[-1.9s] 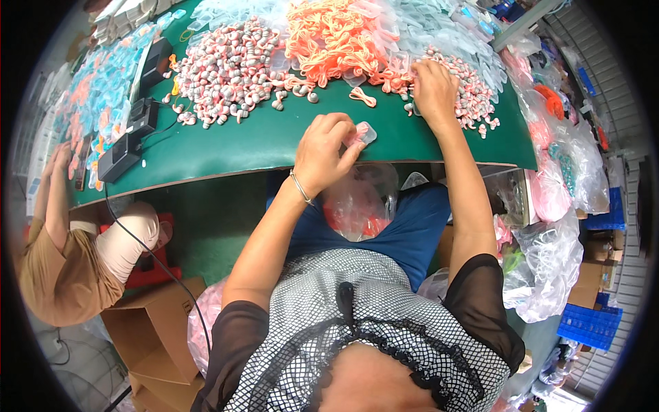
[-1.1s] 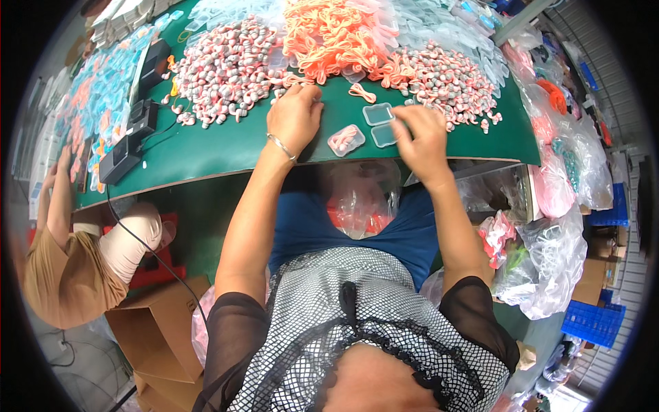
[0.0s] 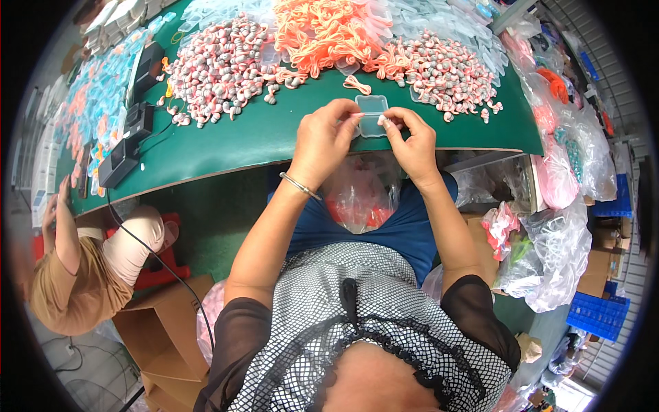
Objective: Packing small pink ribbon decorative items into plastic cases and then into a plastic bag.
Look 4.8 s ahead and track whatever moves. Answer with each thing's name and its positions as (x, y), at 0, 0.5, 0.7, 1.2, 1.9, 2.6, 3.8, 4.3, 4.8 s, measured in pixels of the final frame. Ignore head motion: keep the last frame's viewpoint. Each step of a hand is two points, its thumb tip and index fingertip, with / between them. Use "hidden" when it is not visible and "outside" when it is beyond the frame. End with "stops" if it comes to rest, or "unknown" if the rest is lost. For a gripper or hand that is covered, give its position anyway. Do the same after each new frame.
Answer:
clear hinged plastic case: (372, 115) (372, 115) (372, 115) (372, 115) (372, 115) (372, 115) (363, 116) (361, 115) (358, 116)
coiled pink-orange cord: (357, 84) (357, 84) (357, 84) (357, 84) (357, 84) (357, 84) (355, 88) (367, 123) (365, 123)
small pink and grey piece: (356, 116) (363, 115) (356, 115) (339, 114) (317, 114) (317, 114) hidden hidden hidden
left hand: (355, 118)/(355, 111) (362, 119)/(360, 111) (367, 119)/(364, 110) (369, 122)/(370, 109) (299, 89)/(295, 84) (292, 86)/(295, 87) (366, 140)/(359, 113) stops
right hand: (385, 121)/(384, 110) (383, 121)/(387, 113) (382, 119)/(387, 113) (379, 120)/(385, 114) (380, 119)/(384, 115) (376, 121)/(381, 119) (362, 88)/(363, 85) (380, 122)/(378, 116) (383, 128)/(376, 118)

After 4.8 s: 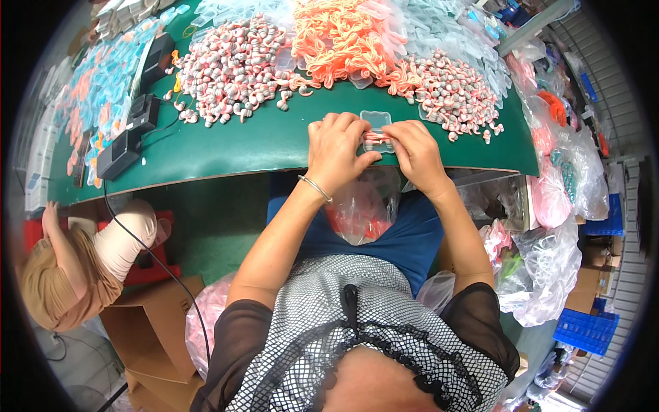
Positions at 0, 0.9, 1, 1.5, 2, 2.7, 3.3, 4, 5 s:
left hand: (375, 157)/(367, 127) (377, 159)/(369, 130) (376, 159)/(368, 130) (378, 156)/(369, 121) (372, 142)/(371, 127) (374, 137)/(367, 128) (366, 140)/(368, 120) (375, 195)/(375, 184) (326, 132)/(323, 119)
right hand: (391, 143)/(385, 133) (392, 140)/(392, 133) (393, 141)/(391, 131) (395, 132)/(397, 119) (384, 144)/(387, 127) (381, 138)/(383, 127) (382, 143)/(379, 127) (387, 132)/(384, 128) (362, 114)/(372, 95)

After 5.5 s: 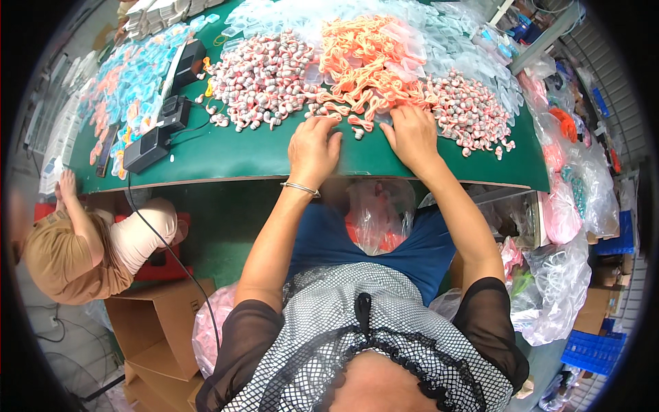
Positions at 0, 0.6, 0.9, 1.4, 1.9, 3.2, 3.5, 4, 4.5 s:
clear hinged plastic case: hidden hidden (385, 105) (402, 153) (406, 151) (406, 151) (402, 154) stops
coiled pink-orange cord: hidden hidden hidden hidden hidden hidden hidden (410, 113) (394, 159)
left hand: (338, 134)/(335, 122) (341, 137)/(340, 128) (340, 137)/(339, 128) (307, 120)/(304, 110) (313, 114)/(307, 110) (389, 166)/(389, 160) (388, 169)/(388, 151) (388, 174)/(388, 148) (389, 176)/(387, 146)
right hand: (384, 129)/(392, 116) (379, 133)/(388, 119) (400, 103)/(401, 96) (412, 136)/(410, 133) (354, 138)/(357, 127) (402, 164)/(403, 160) (420, 138)/(418, 135) (413, 116)/(416, 107) (407, 159)/(407, 154)

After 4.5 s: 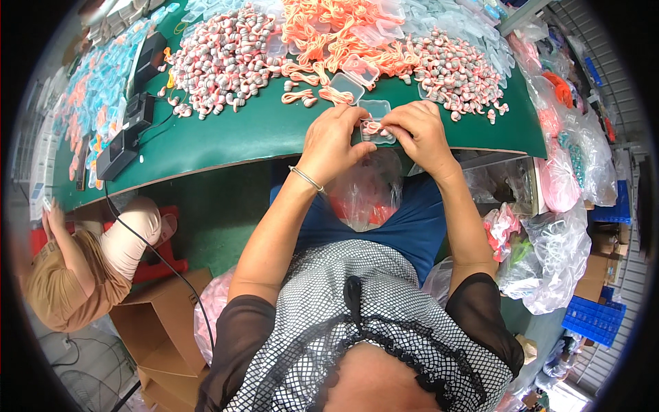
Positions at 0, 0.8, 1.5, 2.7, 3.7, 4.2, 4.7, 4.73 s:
clear hinged plastic case: (353, 80) (353, 80) (353, 80) (384, 96) (387, 109) stops
small pink and grey piece: hidden hidden hidden hidden (351, 116) (384, 118) (379, 121) (380, 121)
left hand: (370, 147)/(365, 114) (374, 144)/(369, 111) (372, 137)/(365, 129) (310, 108)/(306, 96) (344, 116)/(343, 108) (381, 121)/(378, 115) (380, 133)/(377, 116) (380, 134)/(377, 116)
right hand: (389, 127)/(388, 122) (391, 116)/(390, 102) (379, 135)/(377, 126) (393, 77)/(389, 71) (404, 80)/(409, 76) (394, 120)/(397, 112) (400, 113)/(403, 111) (403, 108)/(405, 105)

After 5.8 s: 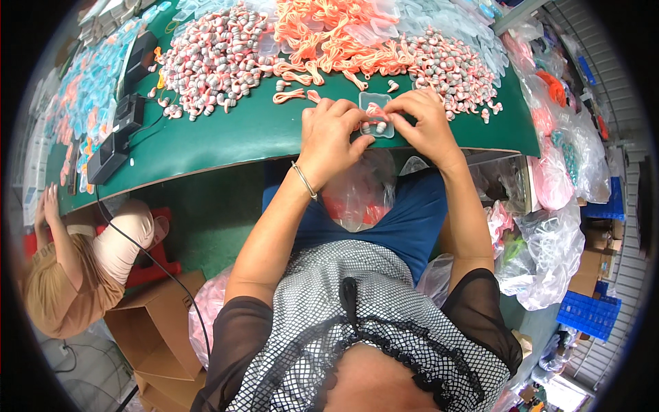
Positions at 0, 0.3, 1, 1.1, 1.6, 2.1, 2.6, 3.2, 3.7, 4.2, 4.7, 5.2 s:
clear hinged plastic case: (376, 115) (379, 116) (381, 117) (381, 119) (383, 128) (379, 121) (389, 126) (389, 126) (389, 126) (389, 126) (389, 126) (400, 128)
clear hinged plastic case: hidden hidden hidden hidden hidden hidden (424, 87) (419, 78) (416, 82) (348, 120) (354, 117) (356, 118)
coiled pink-orange cord: (376, 113) (377, 121) (379, 123) (380, 123) (383, 124) (386, 124) (389, 124) (389, 124) (389, 124) (389, 124) (389, 124) hidden
coiled pink-orange cord: hidden hidden hidden hidden hidden hidden (348, 128) (373, 164) (377, 181) (366, 177) (327, 157) (329, 124)
left hand: (368, 139)/(366, 121) (369, 138)/(367, 110) (369, 140)/(365, 114) (369, 142)/(364, 116) (370, 134)/(371, 109) (371, 133)/(367, 114) (357, 135)/(350, 119) (372, 171)/(372, 157) (380, 183)/(376, 180) (366, 180)/(367, 184) (324, 156)/(333, 151) (330, 129)/(328, 121)
right hand: (392, 114)/(388, 111) (387, 122)/(384, 117) (393, 109)/(394, 100) (392, 110)/(395, 100) (387, 139)/(388, 120) (384, 127)/(382, 111) (419, 100)/(420, 93) (438, 73)/(432, 70) (442, 84)/(436, 78) (367, 148)/(361, 136) (361, 142)/(358, 132) (406, 135)/(405, 115)

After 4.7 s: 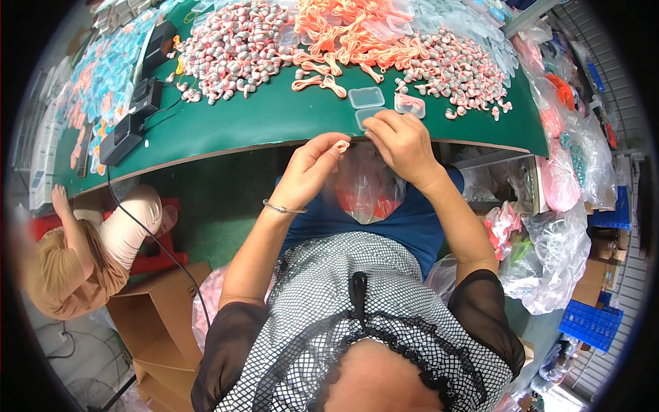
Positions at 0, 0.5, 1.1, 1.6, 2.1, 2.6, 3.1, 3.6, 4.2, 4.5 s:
coiled pink-orange cord: (341, 146) (344, 115) (344, 115) (346, 113) (332, 109) hidden hidden hidden hidden hidden
coiled pink-orange cord: (372, 73) (372, 73) (372, 73) (372, 73) (372, 73) (372, 73) (372, 73) (380, 76) (374, 117) (377, 116)
small pink and grey piece: hidden hidden hidden (404, 90) (405, 92) (394, 109) (381, 116) (383, 119) stops
small pink and grey piece: hidden hidden hidden hidden hidden (349, 96) (370, 118) (373, 121) hidden hidden
left hand: (339, 143)/(347, 140) (345, 118)/(343, 110) (349, 115)/(343, 111) (340, 115)/(338, 110) (299, 73)/(293, 67) (344, 97)/(338, 93) (369, 128)/(363, 115) (372, 137)/(367, 120) (371, 137)/(366, 114) (371, 137)/(366, 110)
right hand: (375, 132)/(372, 121) (418, 127)/(418, 108) (384, 182)/(385, 173) (407, 92)/(410, 82) (405, 95)/(409, 89) (397, 113)/(396, 102) (385, 101)/(387, 96) (386, 83)/(387, 76) (386, 119)/(381, 112) (386, 98)/(381, 87)

